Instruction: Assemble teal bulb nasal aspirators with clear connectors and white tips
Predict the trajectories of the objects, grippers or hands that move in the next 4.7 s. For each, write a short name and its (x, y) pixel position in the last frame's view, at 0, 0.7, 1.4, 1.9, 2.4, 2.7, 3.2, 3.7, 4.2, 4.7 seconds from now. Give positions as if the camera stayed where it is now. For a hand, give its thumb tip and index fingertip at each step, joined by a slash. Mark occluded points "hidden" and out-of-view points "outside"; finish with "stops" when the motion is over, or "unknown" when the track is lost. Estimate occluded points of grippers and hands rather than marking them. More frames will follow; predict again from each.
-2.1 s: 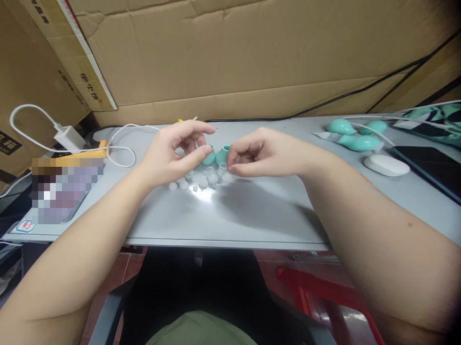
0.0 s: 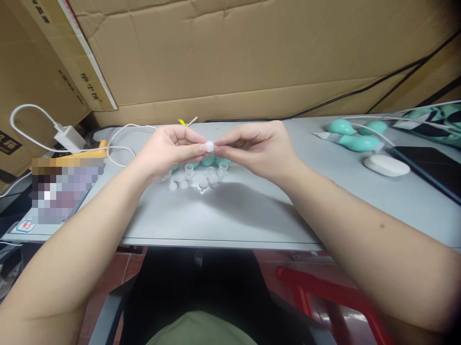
white cone tip: (210, 147) (211, 144) (210, 145) (210, 147) (210, 147) (210, 152) (211, 154) (213, 157) (225, 187) (223, 189)
left hand: (217, 150)/(204, 145) (217, 145)/(206, 140) (219, 146)/(207, 141) (219, 147)/(207, 143) (219, 146)/(206, 141) (219, 152)/(209, 147) (219, 159)/(210, 149) (223, 160)/(214, 153) (219, 185)/(222, 194) (220, 190)/(224, 190)
right hand: (206, 151)/(214, 151) (211, 146)/(213, 147) (210, 148)/(215, 148) (207, 153)/(217, 151) (205, 151)/(217, 150) (206, 159)/(216, 151) (212, 162)/(223, 153) (212, 161)/(222, 154) (226, 165)/(222, 161) (228, 171)/(225, 171)

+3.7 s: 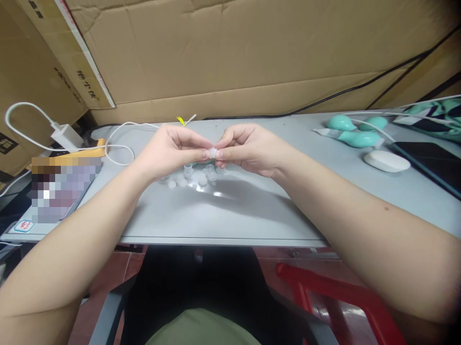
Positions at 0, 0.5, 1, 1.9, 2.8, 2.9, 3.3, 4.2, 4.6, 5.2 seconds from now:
white cone tip: (212, 153) (224, 185) (222, 186) (219, 189) stops
clear plastic connector: hidden hidden hidden (224, 153) (218, 145) (216, 143) (214, 145) (215, 146) (214, 148) (217, 148)
left hand: (222, 157)/(213, 150) (218, 183)/(222, 192) (220, 188)/(224, 188) (213, 149)/(214, 128) (214, 147)/(213, 134) (216, 146)/(214, 134) (219, 144)/(214, 134) (222, 148)/(216, 140) (220, 149)/(217, 145) (225, 149)/(223, 148)
right hand: (211, 158)/(221, 151) (225, 162)/(221, 158) (228, 169)/(225, 168) (220, 162)/(218, 160) (214, 149)/(223, 146) (211, 144)/(221, 142) (206, 145)/(215, 142) (206, 152)/(220, 146) (208, 154)/(221, 144) (212, 157)/(207, 148)

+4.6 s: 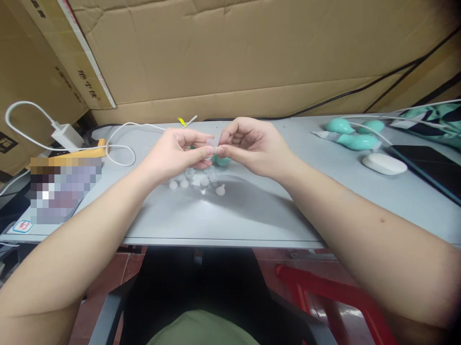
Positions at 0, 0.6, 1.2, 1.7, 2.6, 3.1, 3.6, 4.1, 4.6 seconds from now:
clear plastic connector: (215, 149) (219, 150) (217, 152) (218, 151) (216, 130) (240, 110) (228, 116) (211, 154) (221, 143)
teal rubber bulb: (223, 160) (223, 160) hidden hidden (222, 157) (234, 147) (215, 155) (182, 129) (191, 144)
left hand: (221, 150)/(218, 146) (227, 151)/(225, 149) (216, 156)/(206, 157) (221, 154)/(211, 157) (212, 129)/(203, 133) (216, 134)/(208, 137) (229, 164)/(220, 162) (187, 136)/(189, 128) (202, 150)/(202, 143)
right hand: (210, 155)/(222, 145) (213, 158)/(208, 150) (209, 158)/(205, 154) (208, 158)/(208, 155) (215, 136)/(217, 132) (233, 117)/(239, 115) (228, 124)/(222, 118) (209, 160)/(210, 155) (214, 155)/(223, 147)

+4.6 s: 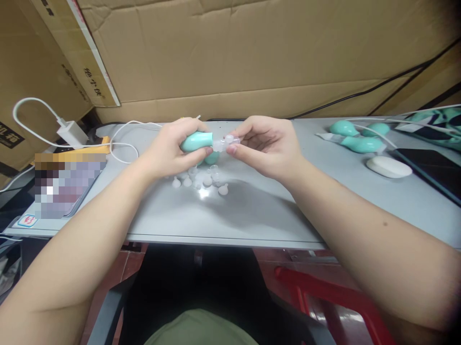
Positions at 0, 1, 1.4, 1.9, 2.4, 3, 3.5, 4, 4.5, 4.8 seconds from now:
white cone tip: (223, 190) (223, 190) (223, 190) (223, 190) (223, 190) (223, 190) (223, 190) (223, 190) (233, 179) (250, 155)
clear plastic connector: (226, 143) (223, 147) (224, 145) (222, 150) (222, 146) (220, 146) (181, 103) (190, 115) (199, 124) (215, 143)
teal rubber bulb: (196, 143) (201, 151) (204, 149) (202, 154) (203, 150) (199, 150) (161, 116) (170, 124) (179, 133) (192, 147)
left hand: (207, 149)/(207, 142) (210, 157)/(206, 153) (213, 153)/(208, 149) (210, 159)/(206, 154) (212, 155)/(207, 150) (213, 155)/(206, 149) (182, 114)/(173, 107) (191, 123)/(183, 118) (195, 137)/(192, 129) (210, 153)/(209, 146)
right hand: (219, 154)/(228, 146) (218, 156)/(227, 153) (215, 159)/(229, 149) (215, 167)/(228, 156) (212, 162)/(228, 154) (211, 160)/(220, 152) (221, 156)/(223, 159) (224, 193)/(219, 180) (232, 187)/(246, 177) (250, 151)/(243, 149)

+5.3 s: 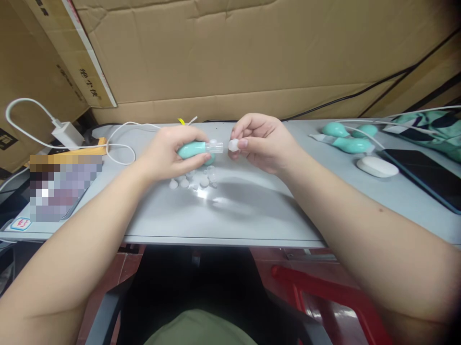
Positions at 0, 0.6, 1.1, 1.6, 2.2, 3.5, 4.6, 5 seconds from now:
white cone tip: (234, 145) (228, 142) (227, 142) (226, 143) (226, 143) (223, 143) (224, 150) (242, 132)
clear plastic connector: (215, 147) (215, 142) (214, 142) (213, 143) (212, 143) (211, 144) (214, 149) (224, 137)
teal rubber bulb: (192, 150) (191, 147) (190, 147) (190, 148) (190, 148) (189, 148) (197, 154) (202, 144)
left hand: (211, 156)/(207, 149) (211, 151)/(210, 143) (209, 152)/(208, 144) (210, 152)/(208, 145) (210, 152)/(210, 147) (209, 152)/(209, 146) (211, 156)/(202, 149) (216, 153)/(215, 132)
right hand: (224, 146)/(236, 137) (218, 145)/(223, 137) (216, 148)/(217, 141) (218, 146)/(215, 141) (219, 150)/(215, 142) (221, 148)/(213, 143) (221, 156)/(221, 163) (220, 139)/(220, 133)

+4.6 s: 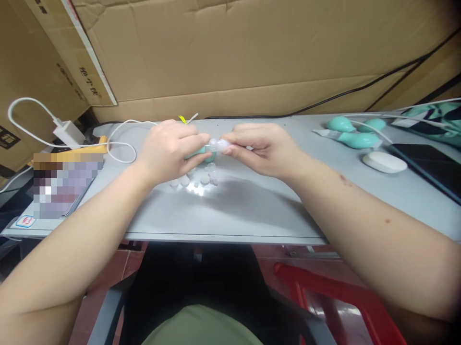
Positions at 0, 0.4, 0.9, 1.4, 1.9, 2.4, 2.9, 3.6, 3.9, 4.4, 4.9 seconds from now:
white cone tip: (225, 146) (243, 126) (238, 127) (238, 122) stops
clear plastic connector: (215, 146) (225, 133) (233, 138) (232, 135) (232, 135) (232, 135) (232, 135) (232, 135) hidden hidden hidden
teal rubber bulb: (197, 150) (202, 140) (228, 150) (229, 145) stops
white cone tip: (205, 178) (205, 178) (205, 178) (205, 178) (210, 174) (207, 157) (209, 158) (207, 147) (208, 144) (209, 142) (211, 137)
left hand: (212, 153)/(203, 146) (217, 150)/(216, 129) (205, 144)/(207, 124) (210, 171)/(215, 166) (203, 175)/(204, 181) (203, 159)/(194, 158) (201, 161)/(210, 153) (201, 150)/(206, 146) (200, 148)/(208, 143) (203, 146)/(207, 144) (204, 142)/(211, 141)
right hand: (221, 152)/(222, 159) (221, 135)/(220, 129) (222, 137)/(228, 140) (240, 113)/(256, 106) (221, 181)/(216, 185) (223, 180)/(215, 189) (220, 179)/(214, 185) (218, 169)/(217, 172) (216, 142)/(220, 139) (212, 143)/(214, 144) (214, 138)/(212, 137)

